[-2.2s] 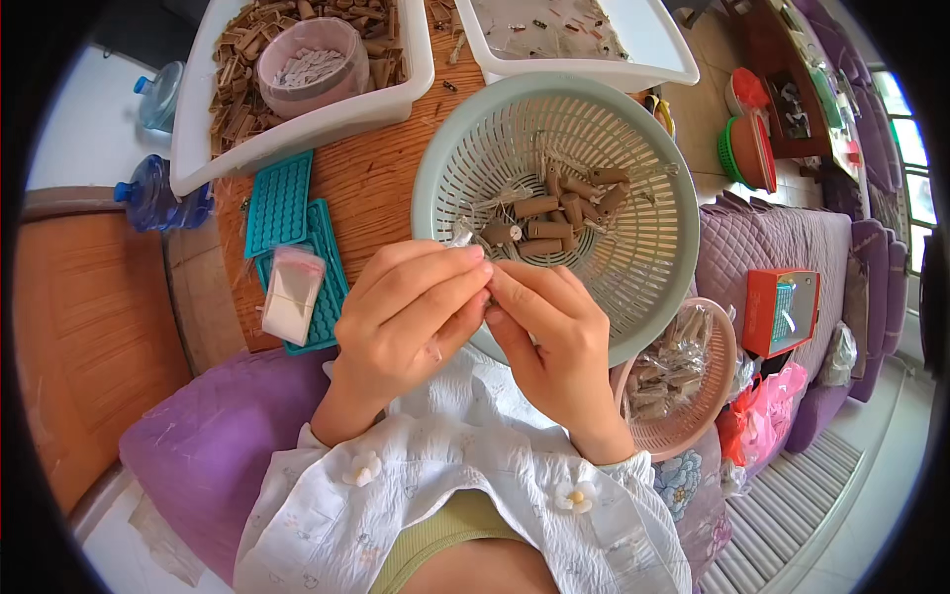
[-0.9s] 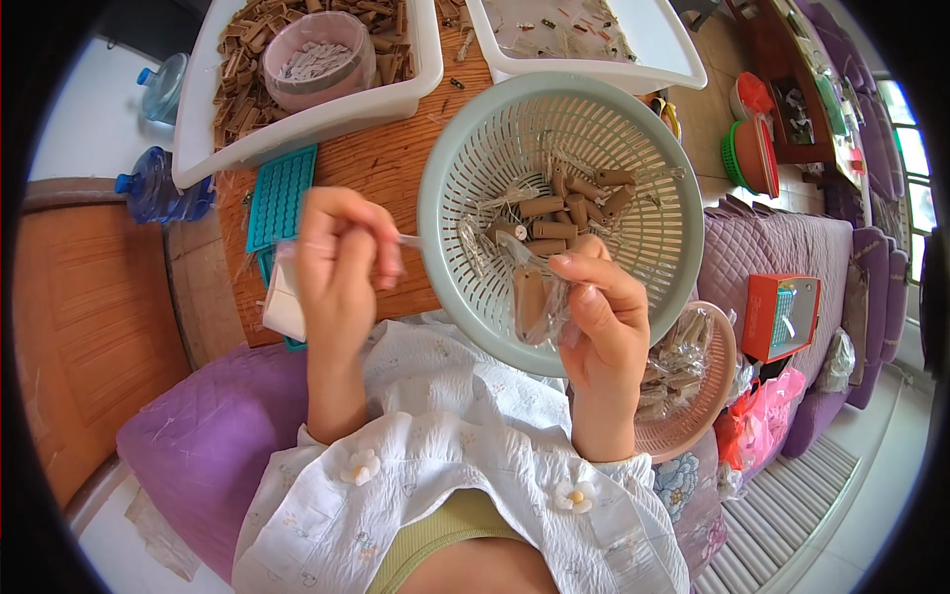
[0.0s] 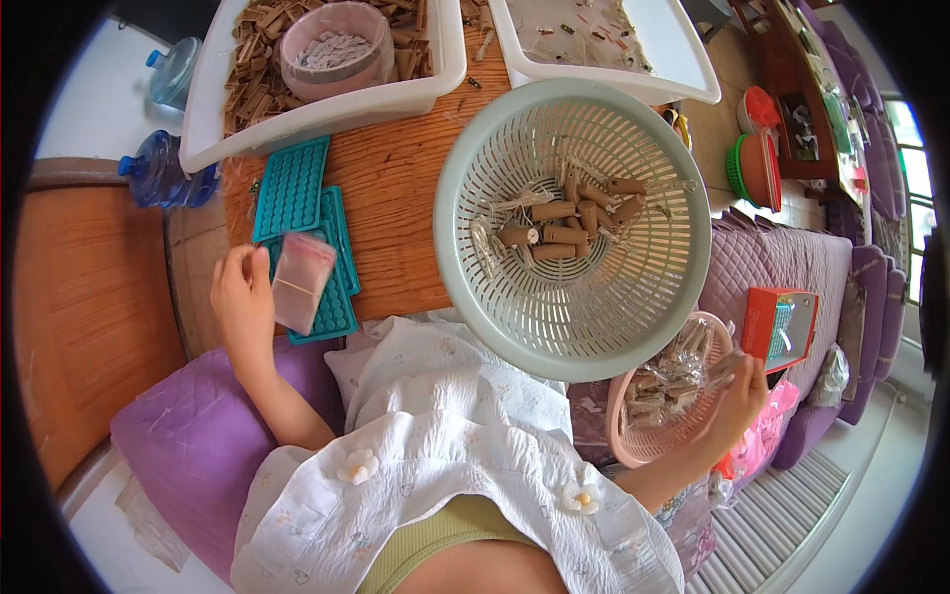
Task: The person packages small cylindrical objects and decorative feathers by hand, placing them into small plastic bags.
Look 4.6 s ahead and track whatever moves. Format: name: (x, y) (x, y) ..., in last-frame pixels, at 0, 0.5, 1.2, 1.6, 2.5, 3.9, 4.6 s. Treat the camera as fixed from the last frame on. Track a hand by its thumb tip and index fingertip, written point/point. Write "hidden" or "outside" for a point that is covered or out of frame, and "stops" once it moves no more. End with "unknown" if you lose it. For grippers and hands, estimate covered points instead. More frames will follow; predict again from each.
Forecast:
brown cylinder: (554, 252) (549, 253) (652, 244) (631, 221) (498, 293) (534, 303) (510, 306)
small clear plastic bag: hidden hidden (226, 257) (538, 359) (491, 358) (488, 298) (508, 299)
left hand: (265, 254)/(251, 254) (297, 270)/(285, 258) (220, 261)/(218, 250) (528, 392)/(531, 314) (483, 336)/(474, 310) (494, 336)/(488, 279) (523, 335)/(516, 269)
right hand: (750, 360)/(738, 373) (574, 269)/(570, 248) (662, 280)/(636, 253) (617, 255)/(605, 228) (508, 318)/(498, 260) (548, 320)/(564, 284) (550, 290)/(557, 267)

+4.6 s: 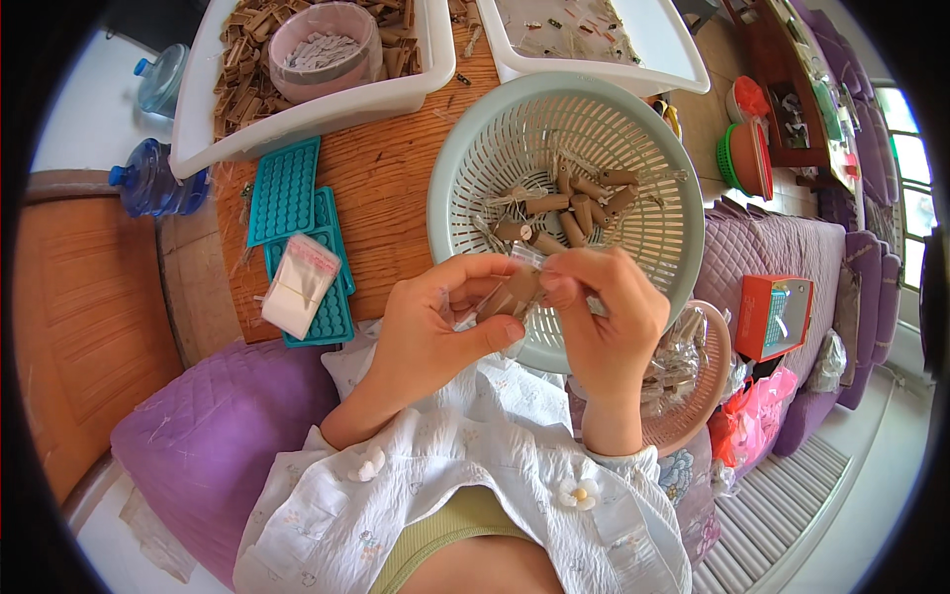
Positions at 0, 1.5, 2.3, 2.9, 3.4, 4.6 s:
brown cylinder: (508, 298) (493, 344) (494, 300) hidden hidden (564, 342)
small clear plastic bag: (505, 293) (524, 328) (509, 284) hidden hidden (587, 340)
left hand: (521, 328)/(511, 262) (524, 370)/(521, 295) (476, 268)/(488, 229) (489, 263)/(497, 249) (500, 287)/(510, 270) (441, 272)/(455, 261)
right hand: (547, 282)/(553, 259) (541, 318)/(559, 283) (538, 266)/(520, 237) (518, 300)/(508, 276) (520, 308)/(513, 275) (648, 298)/(623, 328)

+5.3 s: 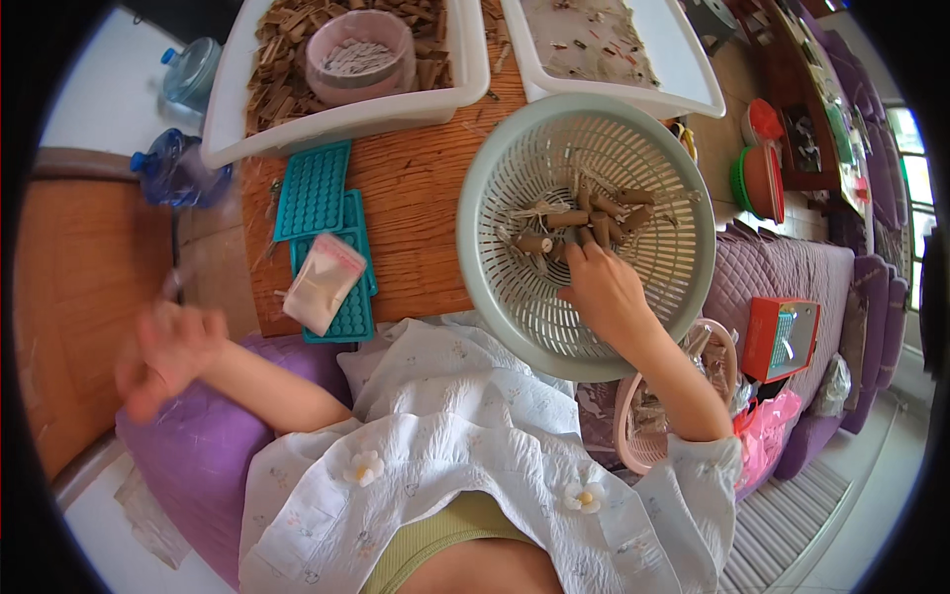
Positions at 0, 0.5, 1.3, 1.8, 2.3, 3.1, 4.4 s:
brown cylinder: (601, 233) (612, 219) (599, 226) (615, 238) (609, 275) (557, 296) (503, 292)
small clear plastic bag: hidden hidden hidden (523, 265) (532, 296) (518, 300) (514, 307)
small decorative feather: hidden hidden (538, 298) (577, 269) (561, 305) (523, 313) hidden
left hand: (184, 225)/(169, 207) (310, 261)/(290, 234) (460, 345)/(440, 257) (486, 287)/(461, 249) (508, 324)/(483, 275) (528, 337)/(503, 270) (524, 303)/(508, 230)
right hand: (568, 289)/(578, 267) (605, 238)/(597, 238) (593, 246)/(569, 214) (609, 259)/(625, 219) (591, 305)/(631, 258) (563, 322)/(576, 279) (532, 313)/(537, 285)

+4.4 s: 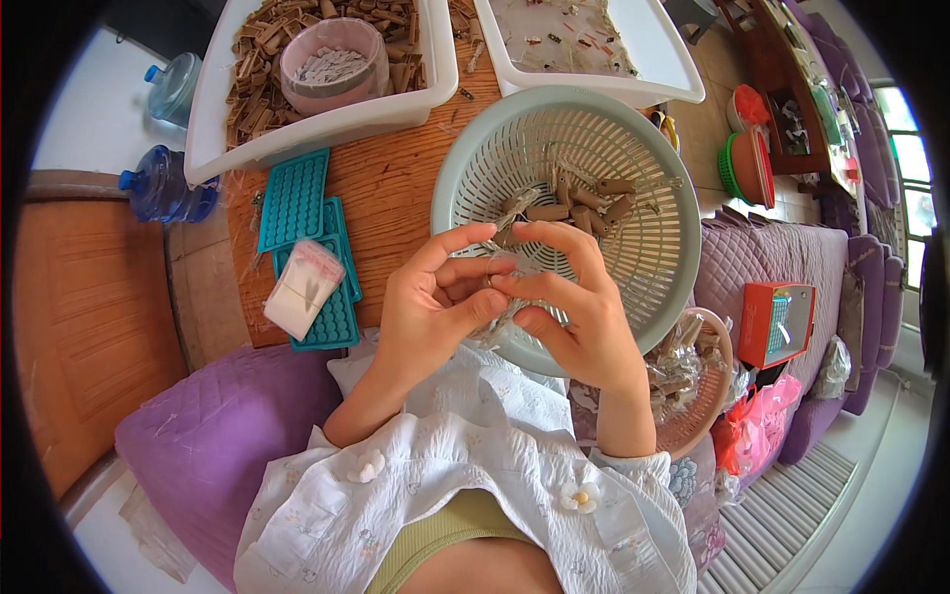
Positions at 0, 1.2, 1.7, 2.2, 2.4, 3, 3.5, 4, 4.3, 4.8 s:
brown cylinder: (482, 290) (485, 315) hidden hidden hidden hidden (506, 304) (513, 336) (528, 366) hidden
small clear plastic bag: (493, 304) (492, 317) (508, 281) (497, 294) (493, 299) (500, 299) (506, 299) (530, 328) (551, 362) hidden
small decorative feather: hidden hidden hidden hidden hidden hidden hidden (536, 339) (565, 376) hidden
left hand: (503, 299)/(484, 226) (500, 281)/(489, 271) (509, 277)/(496, 251) (497, 274)/(504, 261) (445, 238)/(453, 235) (527, 306)/(516, 293) (409, 238)/(408, 236) (505, 289)/(501, 282) (496, 303)/(505, 303) (281, 273)/(265, 263)
right hand: (512, 310)/(514, 281) (494, 341)/(494, 290) (509, 295)/(495, 268) (517, 303)/(509, 273) (520, 310)/(507, 284) (528, 306)/(522, 266) (528, 307)/(517, 278) (556, 313)/(523, 272) (588, 308)/(572, 334) (728, 317)/(725, 325)

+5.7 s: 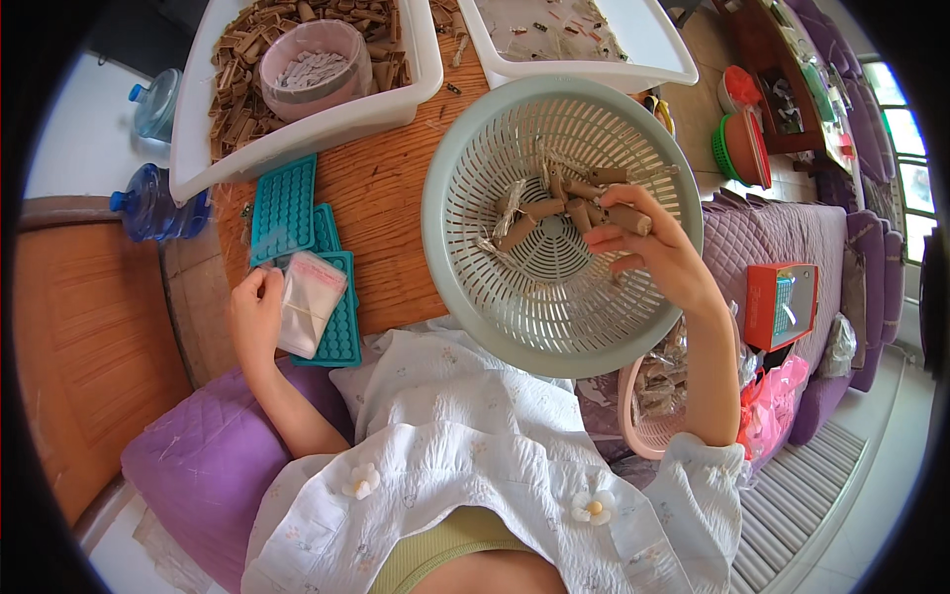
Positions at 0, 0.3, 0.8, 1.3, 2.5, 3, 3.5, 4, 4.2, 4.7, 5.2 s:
brown cylinder: (628, 220) (642, 240) (613, 234) (598, 280) (639, 284) (582, 263) (525, 305) (506, 315) (506, 327) (499, 321) (491, 314)
small clear plastic bag: hidden (253, 253) (546, 426) (515, 412) (521, 287) (509, 280) (508, 314) (513, 317) (514, 340) (509, 325) (528, 305)
small decorative feather: hidden (602, 319) (543, 365) (479, 334) (575, 301) (545, 279) (536, 304) (527, 326) (529, 323) (533, 317) (538, 311)
left hand: (278, 277)/(274, 283) (241, 261)/(242, 252) (541, 392)/(552, 371) (492, 358)/(487, 349) (469, 305)/(469, 298) (479, 322)/(466, 281) (501, 345)/(497, 294) (511, 344)/(508, 305) (513, 362)/(515, 318) (507, 341)/(506, 296) (515, 338)/(515, 280)
right hand: (626, 232)/(605, 204) (672, 243)/(651, 197) (647, 240)/(615, 174) (597, 317)/(582, 250) (640, 307)/(657, 272) (580, 290)/(607, 245) (538, 312)/(540, 284) (533, 346)/(512, 300) (528, 334)/(512, 298) (520, 342)/(505, 315) (523, 334)/(548, 242)

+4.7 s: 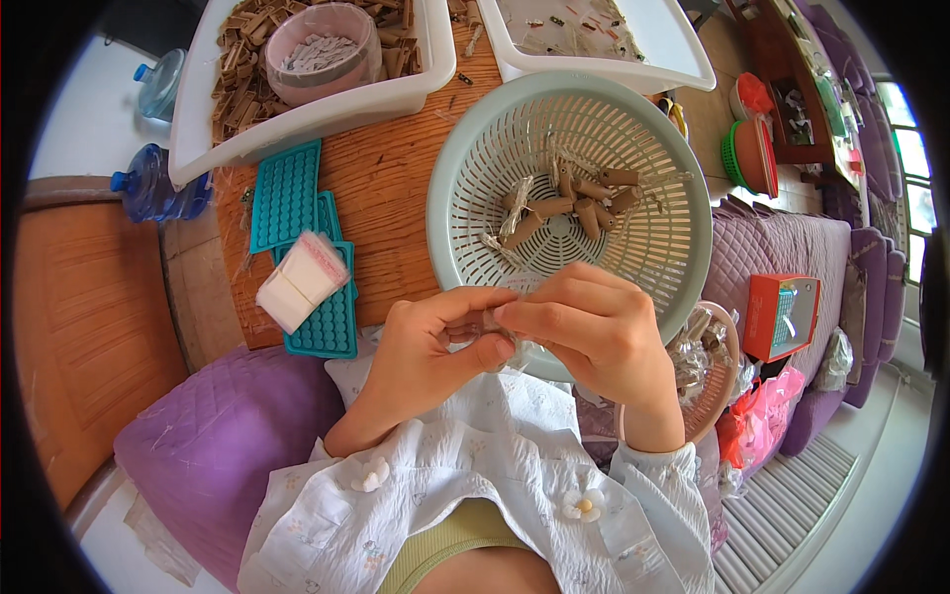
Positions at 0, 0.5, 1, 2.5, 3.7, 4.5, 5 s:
brown cylinder: (502, 322) (495, 315) hidden (523, 356) hidden hidden hidden
small clear plastic bag: (512, 327) (533, 308) (498, 300) (540, 351) hidden hidden hidden
brown cylinder: hidden hidden hidden hidden hidden (656, 165) (500, 241)
small clear plastic bag: hidden hidden hidden hidden hidden (272, 223) (518, 311)
small decorative feather: (538, 321) (544, 315) hidden (557, 359) hidden hidden hidden
left hand: (510, 344)/(510, 296) (518, 342)/(521, 282) (499, 320)/(514, 297) (506, 308)/(498, 305) (175, 241)/(177, 229) (253, 227)/(254, 230) (496, 311)/(493, 285)
right hand: (523, 345)/(509, 317) (527, 338)/(558, 245) (523, 318)/(513, 283) (546, 322)/(513, 301) (574, 230)/(596, 221) (677, 161)/(627, 145) (532, 249)/(496, 216)

